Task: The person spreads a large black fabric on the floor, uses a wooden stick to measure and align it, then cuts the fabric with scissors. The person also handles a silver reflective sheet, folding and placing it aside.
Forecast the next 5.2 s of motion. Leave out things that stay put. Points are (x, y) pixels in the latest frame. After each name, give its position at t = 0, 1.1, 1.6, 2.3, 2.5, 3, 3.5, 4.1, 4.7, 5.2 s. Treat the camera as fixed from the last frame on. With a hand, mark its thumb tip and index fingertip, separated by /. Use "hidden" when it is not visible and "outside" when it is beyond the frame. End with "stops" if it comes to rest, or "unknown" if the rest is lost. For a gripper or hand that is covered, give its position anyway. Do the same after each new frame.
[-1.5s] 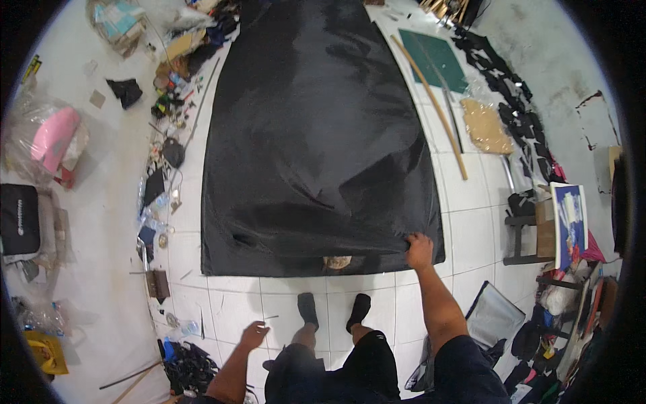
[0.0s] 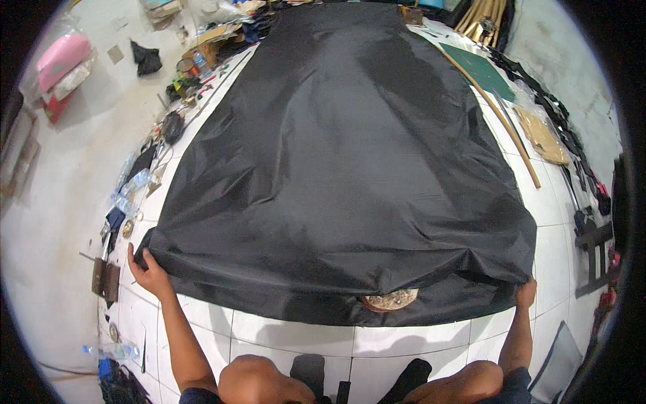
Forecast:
large black fabric sheet: (338, 162) (381, 160) (360, 202) (369, 207) (372, 206) (384, 190) (421, 184) (418, 208) (412, 219) (417, 207)
round red can weight: (391, 300) (391, 300) (391, 300) (391, 330) (387, 360) (390, 364) stops
left hand: (147, 250)/(131, 243) (243, 273)/(235, 273) (257, 275)/(258, 276) (263, 276)/(262, 280) (259, 279)/(254, 284) (241, 279)/(224, 281) (280, 280)/(267, 262) (282, 292)/(269, 270) (282, 294)/(269, 272) (281, 296)/(266, 275)
right hand: (523, 285)/(527, 275) (540, 263)/(544, 251) (428, 295)/(435, 275) (393, 347)/(403, 333) (389, 372)/(393, 355) (483, 270)/(485, 270) (518, 273)/(524, 276) (528, 287)/(533, 287) (502, 286)/(514, 274) (505, 286)/(517, 281)

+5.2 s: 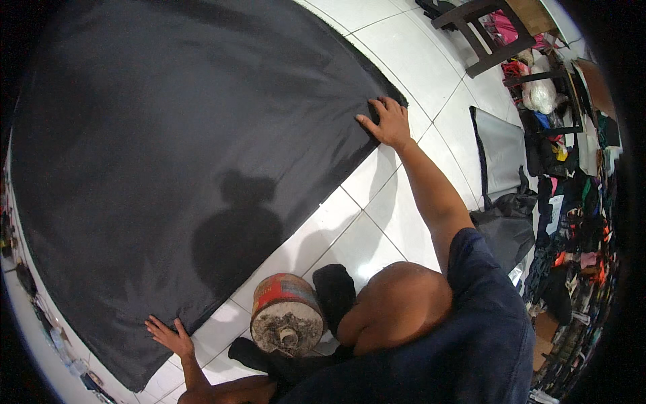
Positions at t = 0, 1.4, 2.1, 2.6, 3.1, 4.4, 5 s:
large black fabric sheet: (172, 136) (123, 229) (95, 248) (88, 240) (132, 206) (92, 73) (92, 73)
round red can weight: (286, 315) (286, 315) (286, 315) (286, 315) (286, 315) (218, 246) (226, 243)
left hand: (175, 318)/(151, 316) (179, 312)/(154, 309) (127, 352)/(128, 363) (122, 361)/(122, 374) (168, 302)/(143, 291) (179, 311)/(142, 283) outside/(280, 379)
right hand: (360, 119)/(373, 102) (286, 206)/(273, 183) (297, 216)/(281, 171) (295, 224)/(280, 176) (283, 218)/(268, 182) (215, 260)/(222, 241) (454, 327)/(452, 299)

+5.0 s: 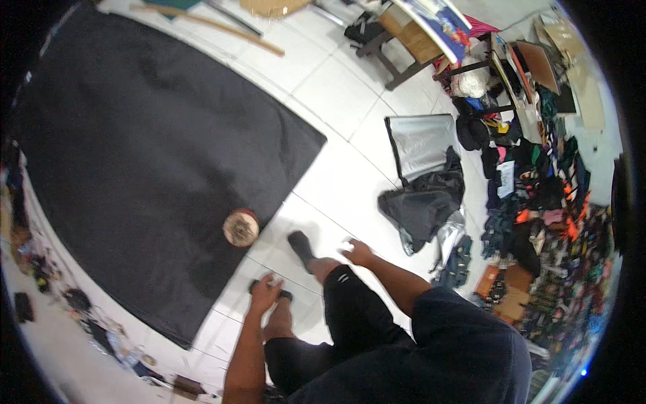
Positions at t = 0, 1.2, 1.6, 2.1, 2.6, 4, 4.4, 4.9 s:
large black fabric sheet: (141, 151) (141, 151) (141, 151) (141, 151) (141, 151) (141, 151) (141, 151) (89, 49)
left hand: (281, 283)/(272, 275) (261, 116)/(249, 128) outside (225, 47)/(226, 63) outside/(106, 2) unknown
right hand: (339, 251)/(344, 242) (397, 61)/(397, 65) outside outside outside unknown

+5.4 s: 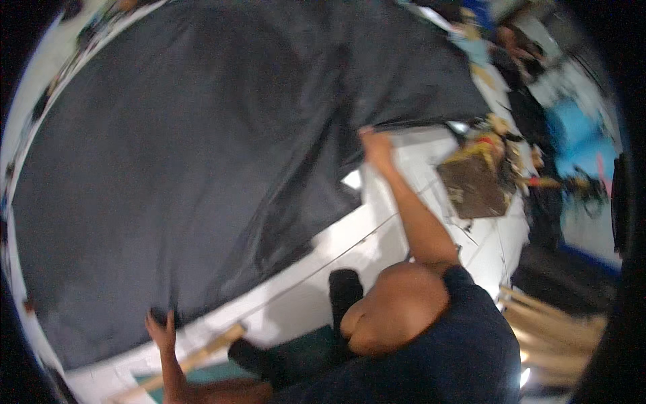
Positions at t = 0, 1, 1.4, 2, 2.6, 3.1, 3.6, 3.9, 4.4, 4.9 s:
large black fabric sheet: (212, 151) (178, 224) (159, 208) (94, 243) stops
long wooden stick: (190, 361) (190, 361) (190, 361) (170, 363) (118, 327) (86, 282) (112, 301) (128, 328) (87, 323) (97, 334)
left hand: (170, 314)/(150, 309) (154, 325)/(135, 329) (161, 319)/(143, 323) (163, 362)/(166, 378) (119, 329)/(123, 337) (162, 349)/(161, 360) (164, 349)/(162, 362) stops
right hand: (362, 140)/(367, 135) (385, 173)/(393, 180) (306, 227)/(297, 203) (306, 244)/(301, 225) (189, 330)/(166, 314) (123, 288)/(108, 273) (143, 302)/(126, 292) (154, 322)/(139, 313) (105, 326)/(93, 318) (114, 337)/(102, 327)

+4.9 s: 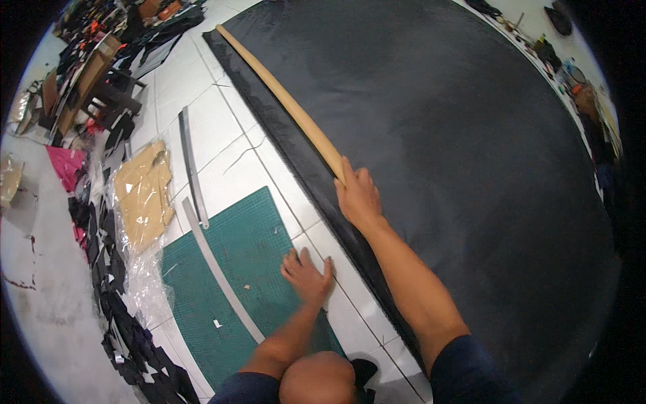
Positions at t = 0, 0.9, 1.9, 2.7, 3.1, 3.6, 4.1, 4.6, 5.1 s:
long wooden stick: (308, 125) (443, 261) (544, 266) (549, 325) (504, 284) (406, 304) (397, 179) (283, 77) (243, 54)
left hand: (328, 261)/(303, 250) (387, 235)/(369, 208) (416, 291)/(417, 260) (418, 318)/(426, 287) (401, 301)/(403, 281) (319, 235)/(310, 228) (291, 203)/(270, 196) (302, 211)/(278, 204) (305, 214)/(282, 207)
right hand: (340, 184)/(348, 161) (431, 303)/(440, 285) (489, 337)/(504, 330) (509, 363)/(521, 359) (484, 310)/(499, 298) (434, 353)/(443, 336) (439, 275)/(447, 254) (335, 143)/(342, 128) (311, 123)/(319, 111)

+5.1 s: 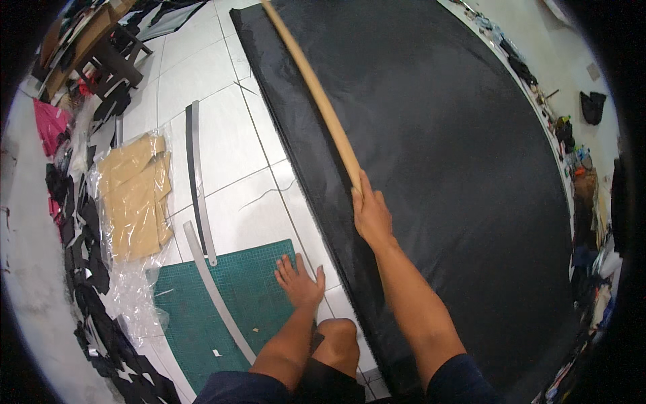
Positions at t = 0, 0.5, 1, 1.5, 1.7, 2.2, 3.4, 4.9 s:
long wooden stick: (333, 124) (325, 134) (458, 141) (497, 107) (498, 81) (514, 151) (531, 322) (516, 356)
left hand: (319, 269)/(296, 257) (309, 273)/(288, 261) (442, 174)/(433, 150) (441, 184)/(430, 159) (440, 187)/(429, 162) unknown
right hand: (355, 192)/(363, 175) (352, 188)/(356, 170) (482, 211)/(487, 197) (508, 138)/(510, 132) (506, 112)/(509, 109) (521, 231)/(526, 224) (475, 367)/(483, 364) (468, 394)/(474, 392)

